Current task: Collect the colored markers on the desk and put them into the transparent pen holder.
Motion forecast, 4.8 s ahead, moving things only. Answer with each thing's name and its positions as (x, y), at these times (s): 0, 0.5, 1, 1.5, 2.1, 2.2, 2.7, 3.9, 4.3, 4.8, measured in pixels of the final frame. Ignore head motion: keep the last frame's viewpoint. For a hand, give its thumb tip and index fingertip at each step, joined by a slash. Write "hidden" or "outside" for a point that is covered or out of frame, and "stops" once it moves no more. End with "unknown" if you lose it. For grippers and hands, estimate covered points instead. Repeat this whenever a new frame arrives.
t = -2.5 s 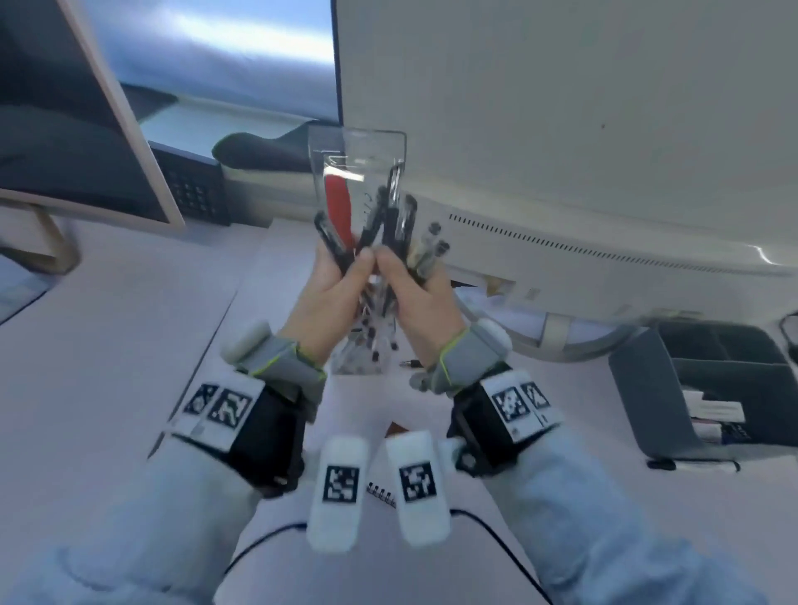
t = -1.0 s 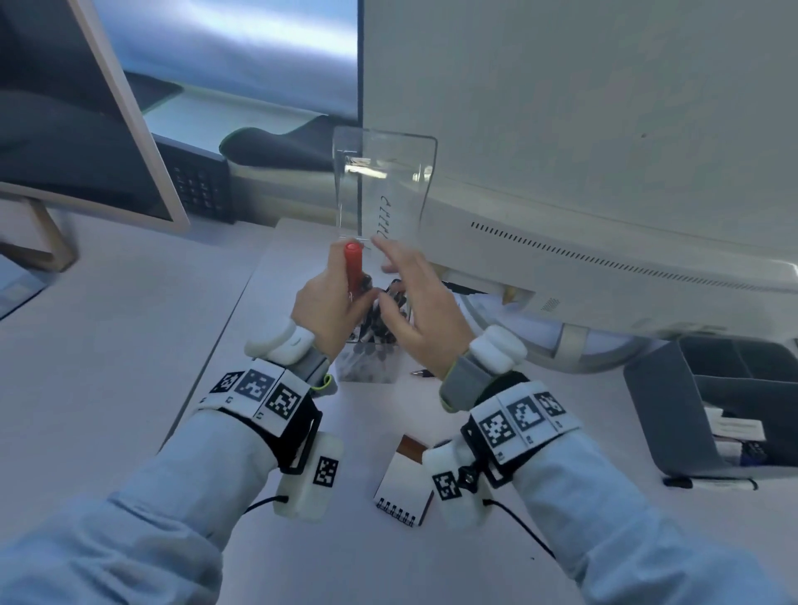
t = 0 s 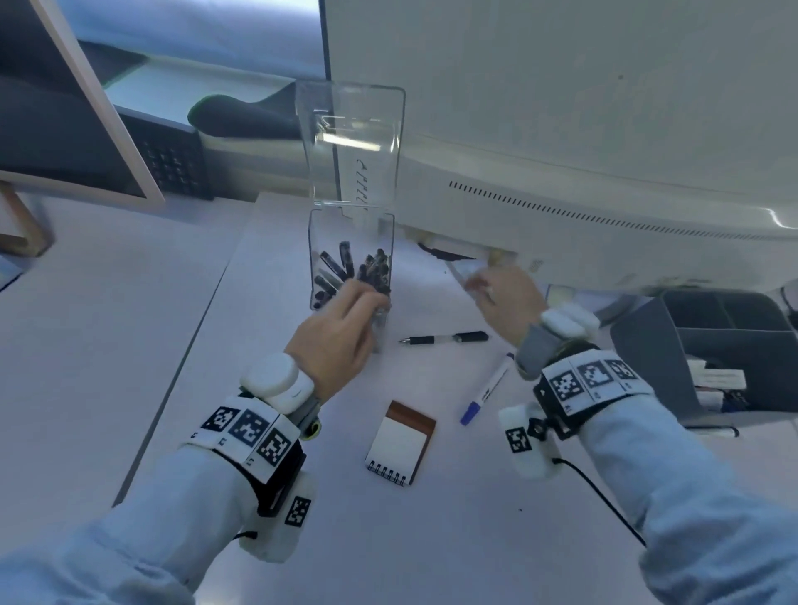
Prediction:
black pen: (444, 338) (485, 341) (450, 246) (391, 255) hidden hidden hidden hidden hidden hidden
white marker with blue cap: (487, 389) (487, 389) (487, 389) (487, 389) (551, 405) (561, 407) (608, 419) (634, 233) (497, 272) (276, 336)
small spiral note pad: (400, 443) (400, 443) (400, 443) (400, 443) (400, 443) (400, 443) (533, 461) (586, 441) (476, 399) (450, 414)
left hand: (372, 323)/(385, 310) (360, 353)/(373, 324) (365, 338)/(369, 295) (362, 329)/(368, 284) (366, 336)/(376, 293) (376, 333)/(381, 302) (507, 461)/(522, 419) (562, 444)/(544, 385) (469, 418)/(448, 373) (427, 421)/(420, 376)
right hand: (481, 285)/(460, 282) (495, 339)/(493, 330) (416, 233)/(438, 214) (378, 253)/(389, 228) (411, 301)/(389, 273) (462, 310)/(438, 273) (586, 429)/(608, 398) (558, 255)/(561, 177) (419, 271)/(402, 259) (517, 390)/(503, 388)

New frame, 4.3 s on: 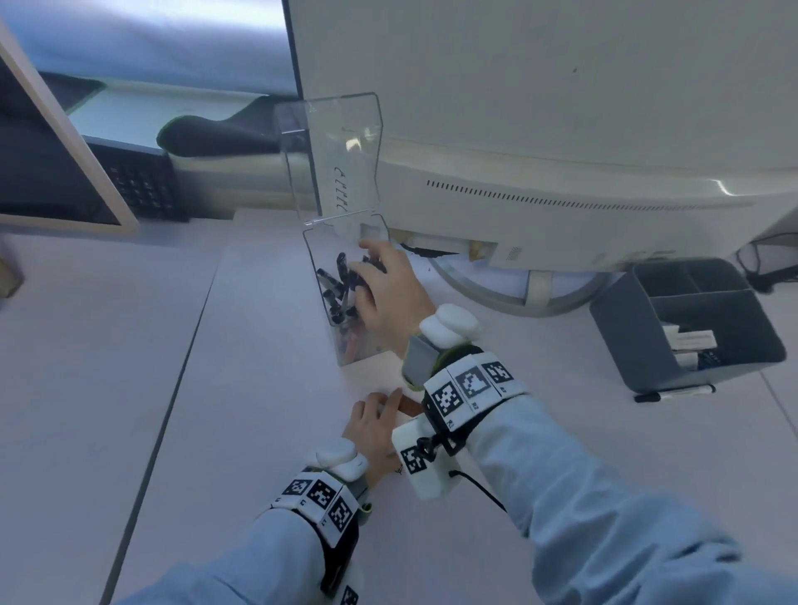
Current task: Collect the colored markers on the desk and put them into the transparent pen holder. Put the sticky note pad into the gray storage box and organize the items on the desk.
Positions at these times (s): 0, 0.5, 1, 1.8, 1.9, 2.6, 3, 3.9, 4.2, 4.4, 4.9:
white marker with blue cap: (381, 291) (180, 308) (180, 308) hidden hidden hidden hidden hidden hidden hidden hidden
white marker with black cap: (675, 393) (675, 393) (515, 434) (681, 379) (724, 363) hidden hidden hidden hidden hidden hidden
small spiral note pad: (405, 418) (385, 430) (470, 488) outside outside outside outside (465, 363) (405, 269) (399, 271) (378, 295)
left hand: (406, 439)/(399, 393) (368, 433)/(374, 390) (399, 441)/(421, 403) (502, 388)/(513, 348) (530, 401)/(544, 354) (611, 444)/(629, 384) (653, 507)/(651, 477) (430, 335)/(437, 318) (392, 267)/(415, 233) (393, 264)/(422, 233) (368, 300)/(391, 279)
right hand: (361, 286)/(354, 275) (463, 423)/(453, 419) (524, 447)/(538, 426) (627, 360)/(646, 339) (657, 342)/(671, 324) (638, 398)/(623, 361) (757, 508)/(702, 470) (463, 349)/(465, 317) (452, 262)/(442, 224) (445, 274)/(436, 237) (421, 294)/(413, 272)

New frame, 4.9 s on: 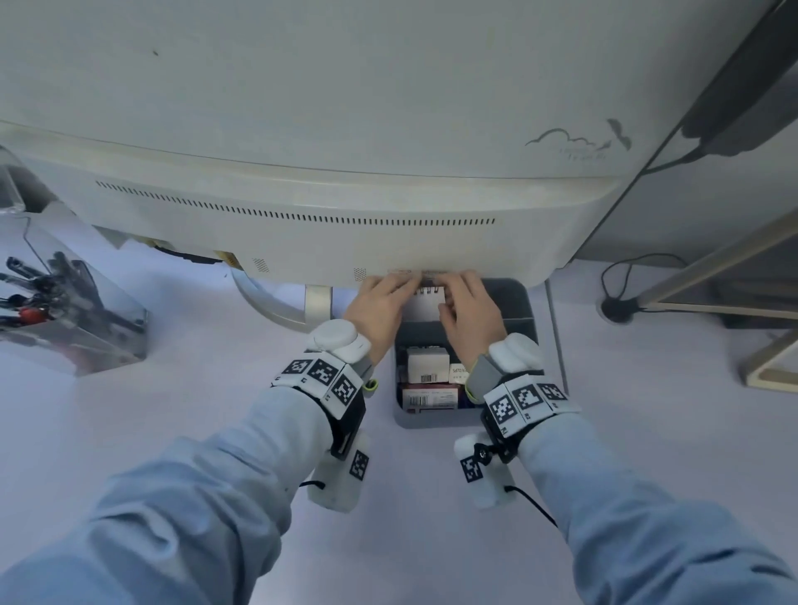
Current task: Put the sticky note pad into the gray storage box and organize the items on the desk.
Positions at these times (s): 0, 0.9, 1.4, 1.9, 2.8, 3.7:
bunch of pens and markers: (45, 312) (45, 312) (45, 312) (45, 312) (597, 422) (592, 358)
transparent lidded pen holder: (60, 314) (60, 314) (60, 314) (614, 405) (600, 420) (599, 354)
left hand: (393, 309)/(414, 288) (488, 330)/(495, 299) (611, 321)/(593, 246) (647, 334)/(691, 337) (671, 401)/(618, 360) (656, 334)/(613, 297)
right hand: (444, 302)/(435, 281) (534, 325)/(513, 306) (696, 338)/(728, 278) outside/(797, 348) (702, 406)/(694, 382) (769, 401)/(789, 374)

